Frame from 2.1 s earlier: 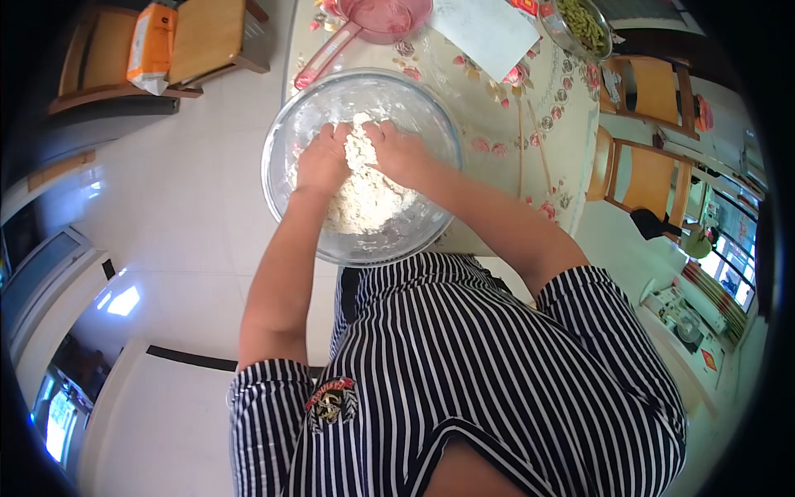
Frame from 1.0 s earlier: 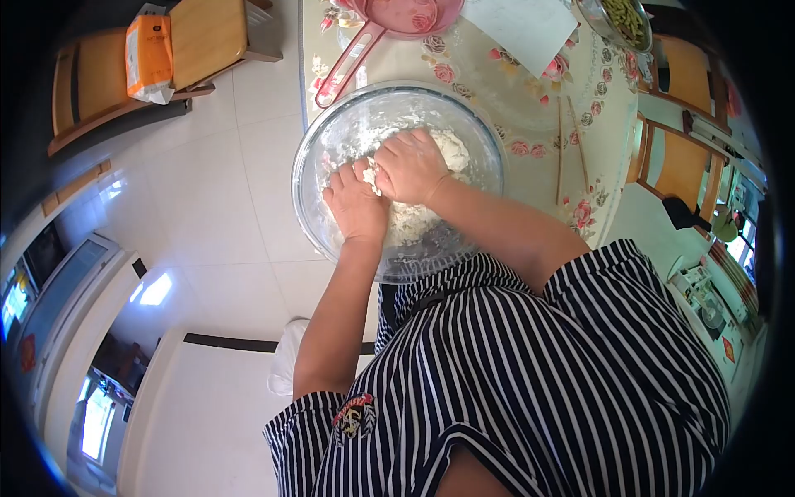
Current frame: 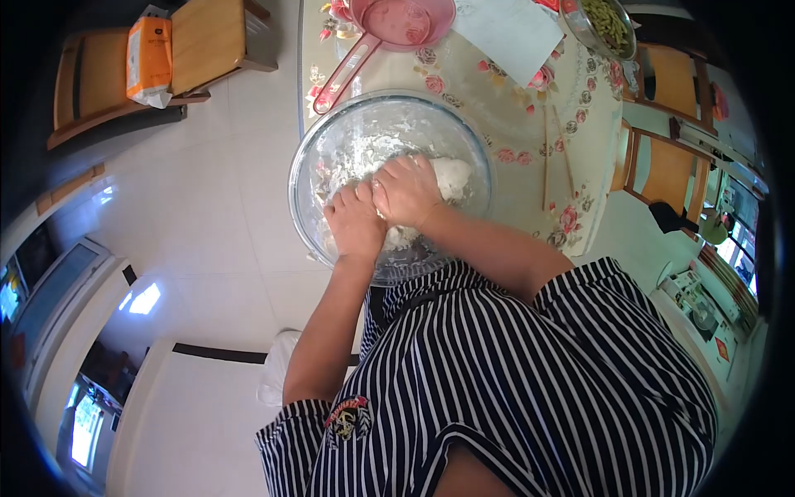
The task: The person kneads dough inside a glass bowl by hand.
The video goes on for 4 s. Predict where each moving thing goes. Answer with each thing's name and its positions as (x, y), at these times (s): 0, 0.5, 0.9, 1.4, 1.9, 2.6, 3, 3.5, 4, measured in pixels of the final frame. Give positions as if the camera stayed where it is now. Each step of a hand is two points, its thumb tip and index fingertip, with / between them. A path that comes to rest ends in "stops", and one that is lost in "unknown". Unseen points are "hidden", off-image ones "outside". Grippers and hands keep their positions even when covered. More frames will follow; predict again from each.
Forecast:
white dough: (400, 196) (391, 178) (399, 200) (401, 175) (419, 206) (403, 179) (413, 193) (401, 178) (384, 166)
left hand: (378, 213)/(362, 187) (382, 197)/(350, 171) (389, 216)/(373, 188) (387, 198)/(360, 171) (410, 242)/(386, 220) (401, 209)/(372, 190) (399, 225)/(377, 201) (386, 205)/(365, 192) (358, 178)/(336, 165)
right hand: (377, 186)/(383, 185) (360, 150)/(370, 152) (378, 194)/(381, 179) (363, 160)/(375, 161) (391, 213)/(393, 205) (365, 163)/(374, 163) (385, 206)/(388, 200) (371, 177)/(379, 175) (361, 156)/(364, 146)

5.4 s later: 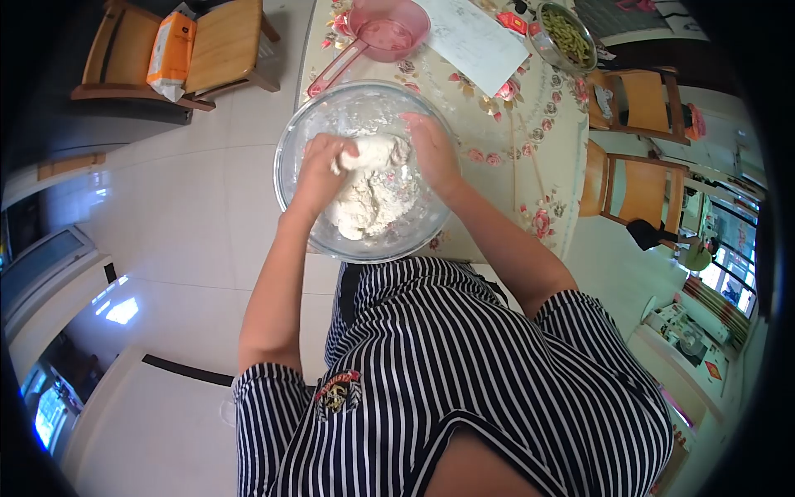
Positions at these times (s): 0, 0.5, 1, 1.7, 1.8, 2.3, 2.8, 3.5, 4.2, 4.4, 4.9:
white dough: (368, 168) (352, 191) (361, 181) (364, 188) (364, 182) (371, 183) (374, 189) (381, 194) (379, 178) (367, 165) (359, 139)
left hand: (342, 172)/(350, 152) (356, 221)/(323, 165) (347, 164)/(337, 133) (357, 191)/(349, 154) (355, 184)/(343, 149) (363, 171)/(338, 148) (358, 204)/(347, 172) (383, 223)/(346, 187) (380, 202)/(348, 176) (371, 187)/(338, 158) (307, 178)/(320, 160)
right hand: (414, 121)/(403, 118) (355, 161)/(360, 160) (354, 132)/(353, 122) (350, 175)/(349, 155) (353, 167)/(352, 149) (343, 127)/(353, 139) (355, 171)/(356, 167) (355, 164)/(368, 169) (345, 153)/(361, 161) (342, 136)/(350, 141) (395, 198)/(393, 192)

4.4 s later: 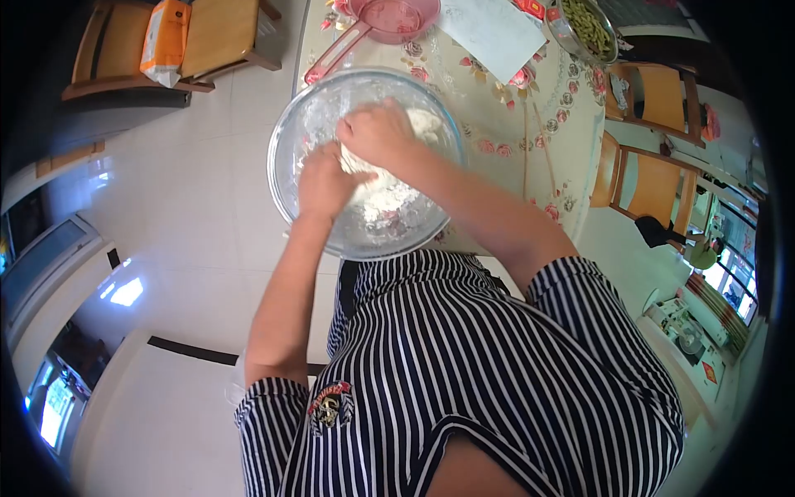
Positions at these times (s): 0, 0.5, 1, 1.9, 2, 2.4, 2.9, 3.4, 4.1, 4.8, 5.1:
white dough: (370, 155) (360, 130) (360, 130) (360, 130) (360, 130) (360, 130) (360, 130) (360, 130) (369, 128) (355, 158) (373, 169)
left hand: (374, 179)/(339, 148) (305, 173)/(318, 154) (305, 174)/(320, 155) (307, 170)/(320, 152) (310, 173)/(324, 154) (309, 172)/(323, 153) (312, 172)/(325, 152) (311, 172)/(324, 153) (346, 152)/(328, 109) (351, 131)/(314, 112) (365, 161)/(352, 135)
right hand: (343, 125)/(352, 129) (400, 188)/(398, 181) (401, 158)/(403, 154) (377, 209)/(384, 203) (413, 195)/(421, 190) (371, 215)/(378, 210) (321, 199)/(315, 187) (347, 217)/(341, 207) (382, 215)/(377, 206) (389, 114)/(385, 109) (383, 82)/(365, 101)

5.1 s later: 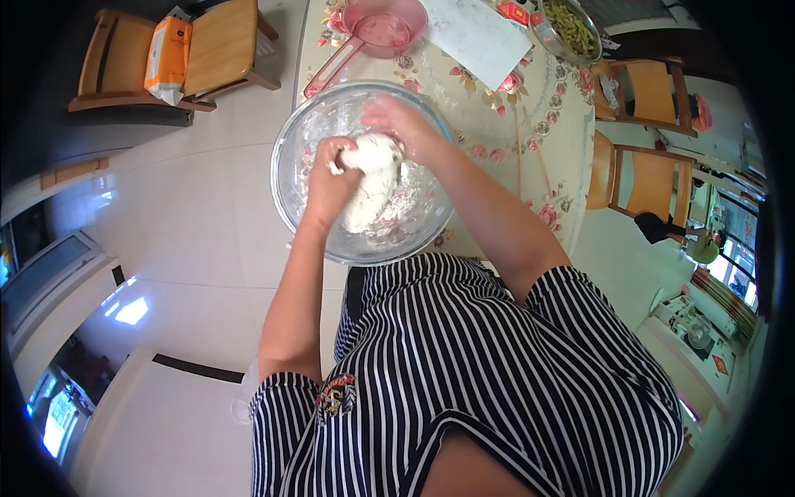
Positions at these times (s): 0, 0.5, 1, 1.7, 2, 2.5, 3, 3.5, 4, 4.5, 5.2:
white dough: (370, 176) (360, 201) (361, 170) (385, 190) (461, 197) (489, 204) (512, 216) (517, 228) (497, 200) (498, 199) (567, 173)
large glass bowl: (365, 173) (365, 173) (366, 172) (366, 174) (443, 185) (486, 192) (498, 203) (492, 200) (484, 194) (483, 193) (559, 167)
left hand: (363, 170)/(349, 145) (367, 245)/(347, 176) (361, 172)/(335, 154) (382, 181)/(350, 179) (459, 186)/(431, 188) (498, 197)/(457, 170) (516, 234)/(489, 210) (519, 237)/(491, 215) (484, 208)/(465, 188) (487, 195)/(451, 191) (568, 174)/(540, 171)
right hand: (377, 94)/(361, 113) (348, 194)/(350, 170) (338, 136)/(347, 135) (355, 166)/(359, 161) (433, 178)/(432, 173) (460, 167)/(466, 166) (487, 179)/(480, 176) (509, 219)/(500, 205) (472, 189)/(473, 186) (468, 184)/(462, 179) (554, 160)/(550, 156)

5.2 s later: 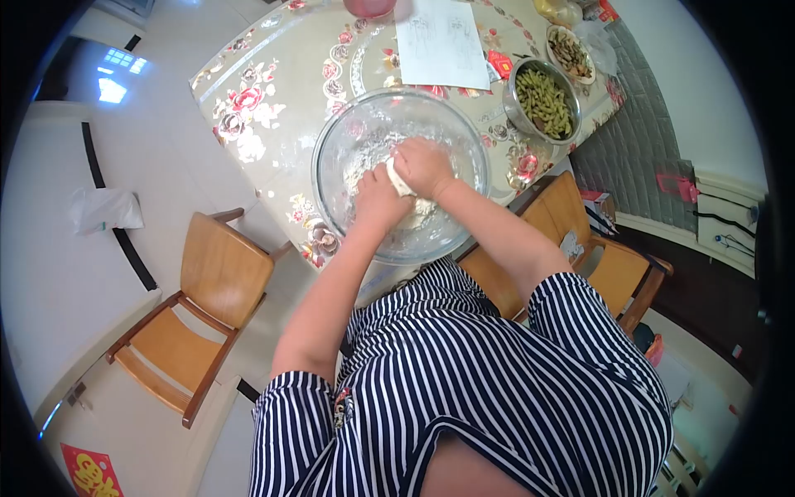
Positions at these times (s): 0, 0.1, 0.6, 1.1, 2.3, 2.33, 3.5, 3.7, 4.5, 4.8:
white dough: (404, 186) (415, 177) (411, 106) (389, 84) (355, 91) (354, 88) (365, 120) (366, 118) (384, 147) (384, 139)
large glass bowl: (400, 175) (398, 176) (398, 174) (373, 128) (390, 181) stops
left hand: (410, 199)/(381, 170) (413, 208)/(381, 175) (396, 178)/(376, 152) (374, 133)/(349, 123) (362, 163)/(354, 143) (362, 162)/(354, 144) (362, 184)/(356, 173) (361, 178)/(353, 168) (392, 217)/(373, 192) (392, 196)/(367, 181)
right hand: (394, 155)/(400, 159) (390, 159)/(398, 161) (379, 146)/(383, 146) (345, 96)/(353, 101) (360, 141)/(355, 127) (360, 141)/(356, 129) (364, 163)/(368, 163) (358, 147)/(365, 152) (379, 181)/(385, 182) (365, 163)/(374, 167)

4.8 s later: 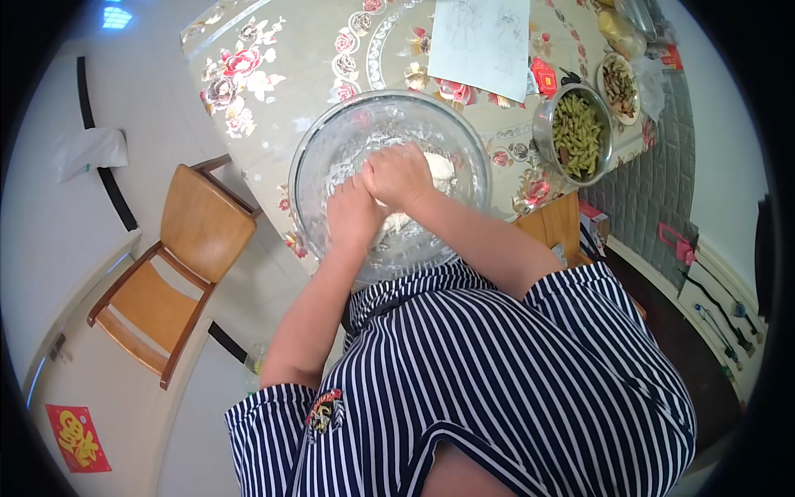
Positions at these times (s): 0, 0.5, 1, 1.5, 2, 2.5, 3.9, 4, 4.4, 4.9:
white dough: (395, 195) (375, 271) (375, 271) (375, 271) (375, 271) (411, 227) (436, 231) (444, 243) (428, 250) (413, 180)
left hand: (389, 202)/(365, 181) (336, 198)/(309, 161) (295, 176)/(269, 146) (301, 179)/(276, 150) (304, 179)/(278, 151) (397, 204)/(365, 178) (395, 146)/(366, 118) (400, 163)/(376, 132) (387, 224)/(360, 190) (371, 181)/(359, 165)
right hand: (367, 165)/(376, 168) (398, 141)/(399, 142) (332, 182)/(337, 174) (360, 259)/(359, 252) (334, 221)/(354, 208) (377, 175)/(385, 168) (417, 154)/(411, 149) (421, 137)/(416, 138) (367, 196)/(370, 195) (368, 159)/(375, 156)

